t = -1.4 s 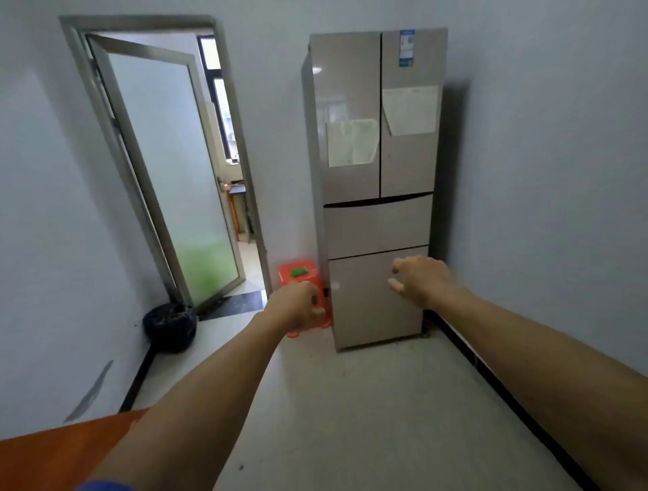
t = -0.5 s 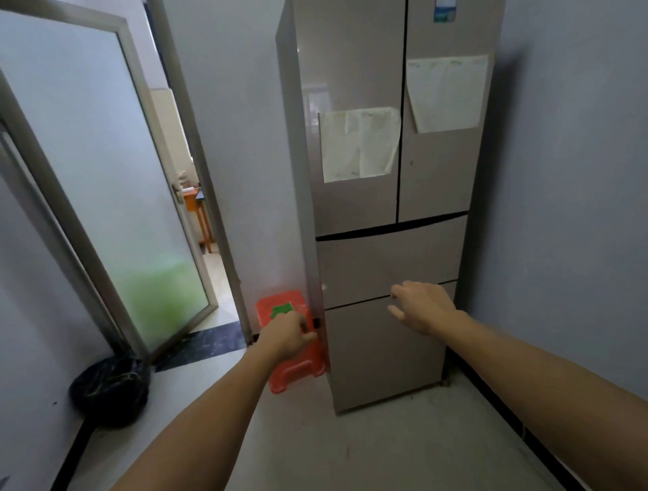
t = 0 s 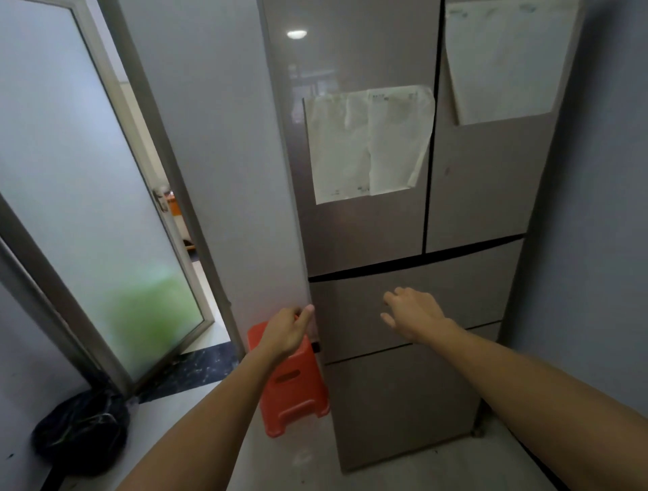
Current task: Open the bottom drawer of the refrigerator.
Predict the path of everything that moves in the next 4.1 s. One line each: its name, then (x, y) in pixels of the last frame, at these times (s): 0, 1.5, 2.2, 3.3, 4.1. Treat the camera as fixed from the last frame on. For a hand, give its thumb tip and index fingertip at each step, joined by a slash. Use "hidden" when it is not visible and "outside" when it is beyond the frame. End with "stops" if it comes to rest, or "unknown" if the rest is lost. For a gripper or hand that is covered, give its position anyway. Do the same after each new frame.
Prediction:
refrigerator compartment door: (415, 299) (469, 367) (616, 384) outside (593, 325)
left hand: (312, 305)/(306, 327) (416, 347)/(411, 370) (618, 320)/(610, 297) (554, 326)/(540, 325) (353, 293)/(362, 297)
right hand: (381, 310)/(388, 298) (489, 331)/(502, 310) outside (640, 291)/(626, 284) (448, 267)/(437, 270)

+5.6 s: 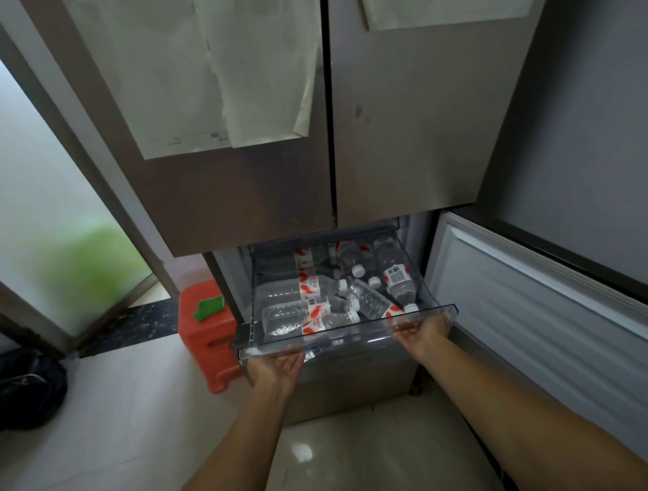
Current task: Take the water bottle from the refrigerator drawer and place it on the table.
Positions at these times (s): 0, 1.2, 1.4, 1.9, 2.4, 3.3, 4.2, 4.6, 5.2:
water bottle with red label: (316, 324) (316, 324) (316, 324) (310, 317) (357, 278) (400, 283) (287, 322) outside hidden
water bottle with red label: (299, 313) (299, 313) (299, 313) (299, 313) (299, 313) (298, 298) (167, 362) outside hidden
left hand: (266, 356)/(289, 348) (256, 330)/(283, 344) (263, 333)/(277, 344) (253, 310)/(259, 320) (300, 275)/(302, 281) (344, 289)/(341, 269) (137, 322)/(110, 336) unknown
right hand: (446, 312)/(407, 313) (367, 283)/(367, 306) (343, 281)/(356, 293) (329, 285)/(336, 293) (390, 225)/(399, 238) (406, 232)/(421, 230) (259, 288)/(283, 283) outside unknown

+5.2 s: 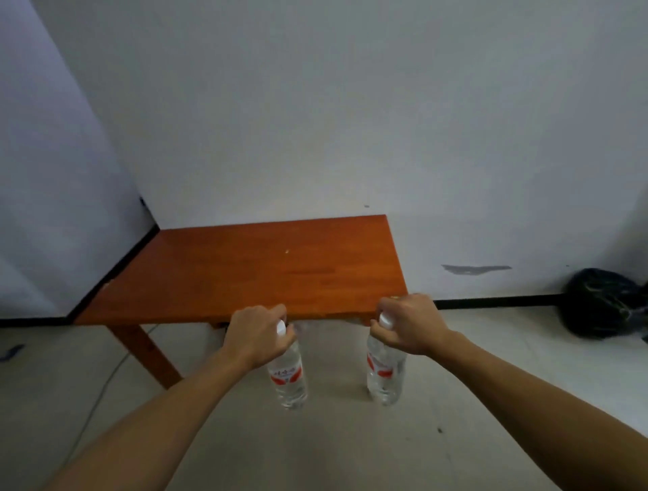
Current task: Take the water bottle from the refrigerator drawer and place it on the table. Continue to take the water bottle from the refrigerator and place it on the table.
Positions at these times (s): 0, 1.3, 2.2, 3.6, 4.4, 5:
water bottle with red label: (385, 364) (216, 232) (191, 209) hidden hidden hidden
water bottle with red label: (287, 372) (168, 241) (183, 214) hidden hidden hidden
left hand: (296, 324)/(279, 327) (170, 218)/(163, 217) (181, 200)/(183, 196) (281, 283)/(287, 281) outside unknown
right hand: (370, 321)/(386, 324) (208, 212)/(215, 212) (188, 198)/(193, 195) (284, 319)/(303, 321) outside unknown

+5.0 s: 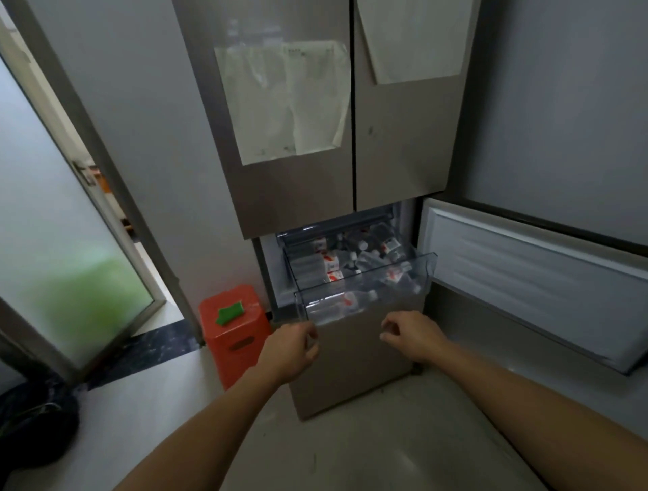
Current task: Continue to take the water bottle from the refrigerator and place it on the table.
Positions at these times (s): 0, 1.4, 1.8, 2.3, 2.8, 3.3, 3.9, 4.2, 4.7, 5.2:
water bottle with red label: (324, 262) (325, 256) (375, 235) (400, 241) (388, 253) (376, 247) (351, 272) (325, 377) outside hidden
water bottle with red label: (326, 277) (326, 277) (326, 277) (322, 288) (323, 283) (317, 277) (284, 311) (246, 490) hidden hidden
left hand: (317, 343)/(316, 339) (326, 273)/(322, 275) (337, 271)/(334, 270) (356, 276)/(354, 270) (356, 268)/(354, 255) (329, 248)/(321, 248) (294, 259)/(277, 266) (258, 423)/(235, 445) unknown
right hand: (379, 335)/(381, 327) (345, 254)/(344, 250) (399, 218)/(395, 227) (418, 219)/(421, 225) (389, 227)/(396, 228) (375, 223)/(383, 223) (338, 231)/(342, 230) (304, 347)/(307, 338) unknown

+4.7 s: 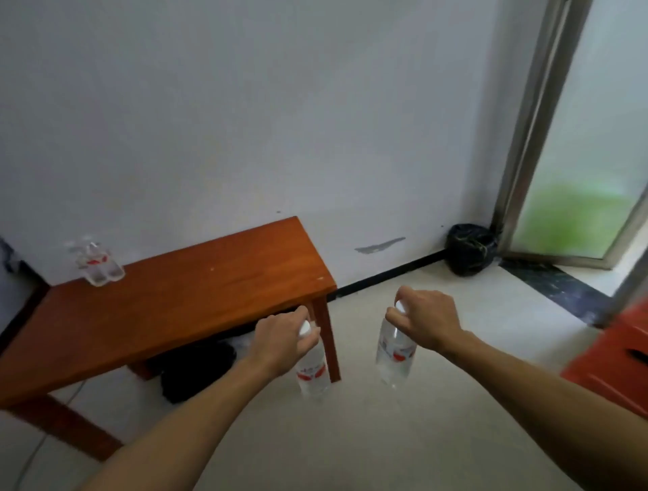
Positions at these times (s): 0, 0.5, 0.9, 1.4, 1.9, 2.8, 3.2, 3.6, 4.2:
water bottle with red label: (396, 349) (254, 327) (197, 286) (155, 278) (133, 267) (128, 261) (126, 256) (126, 256) hidden
water bottle with red label: (311, 364) (176, 367) (136, 327) (99, 314) (99, 298) (113, 290) (111, 281) (111, 281) hidden
left hand: (321, 325)/(306, 328) (159, 317)/(147, 321) (111, 281)/(101, 285) (70, 267)/(63, 269) (69, 252)/(69, 253) (66, 247)/(66, 242) (79, 240)/(83, 239) (149, 248)/(153, 247) (298, 365)/(309, 360)
right hand: (386, 306)/(400, 304) (216, 282)/(230, 282) (158, 250)/(172, 247) (114, 243)/(129, 241) (98, 233)/(113, 232) (94, 240)/(103, 233) (111, 243)/(123, 238) (175, 265)/(189, 262) (322, 435)/(349, 444)

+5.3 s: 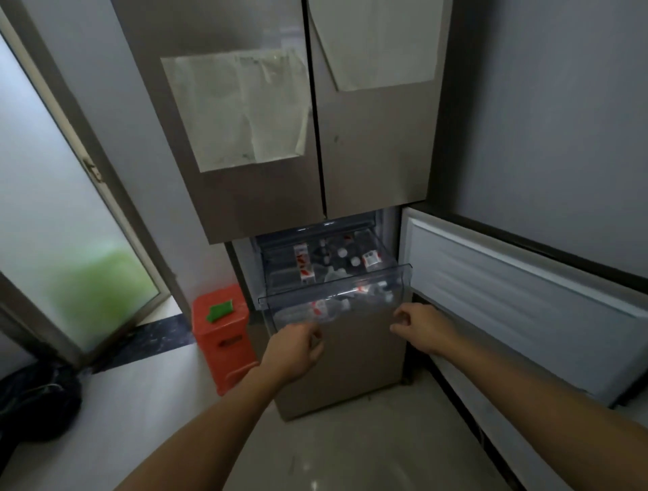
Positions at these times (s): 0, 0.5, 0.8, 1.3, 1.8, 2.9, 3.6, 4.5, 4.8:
water bottle with red label: (356, 285) (356, 285) (350, 288) (344, 288) (371, 277) (370, 278) (352, 250) outside outside
water bottle with red label: (316, 309) (316, 309) (316, 309) (316, 309) (315, 308) (305, 299) (296, 254) outside hidden
left hand: (322, 342)/(321, 340) (311, 274)/(309, 274) (308, 279)/(305, 284) (302, 280)/(300, 285) (315, 285)/(313, 285) (330, 274)/(325, 272) (298, 227)/(284, 230) outside unknown
right hand: (389, 327)/(393, 317) (354, 259)/(357, 255) (349, 277)/(355, 270) (343, 282)/(349, 275) (355, 260)/(363, 263) (368, 249)/(381, 246) (347, 214)/(354, 214) outside unknown

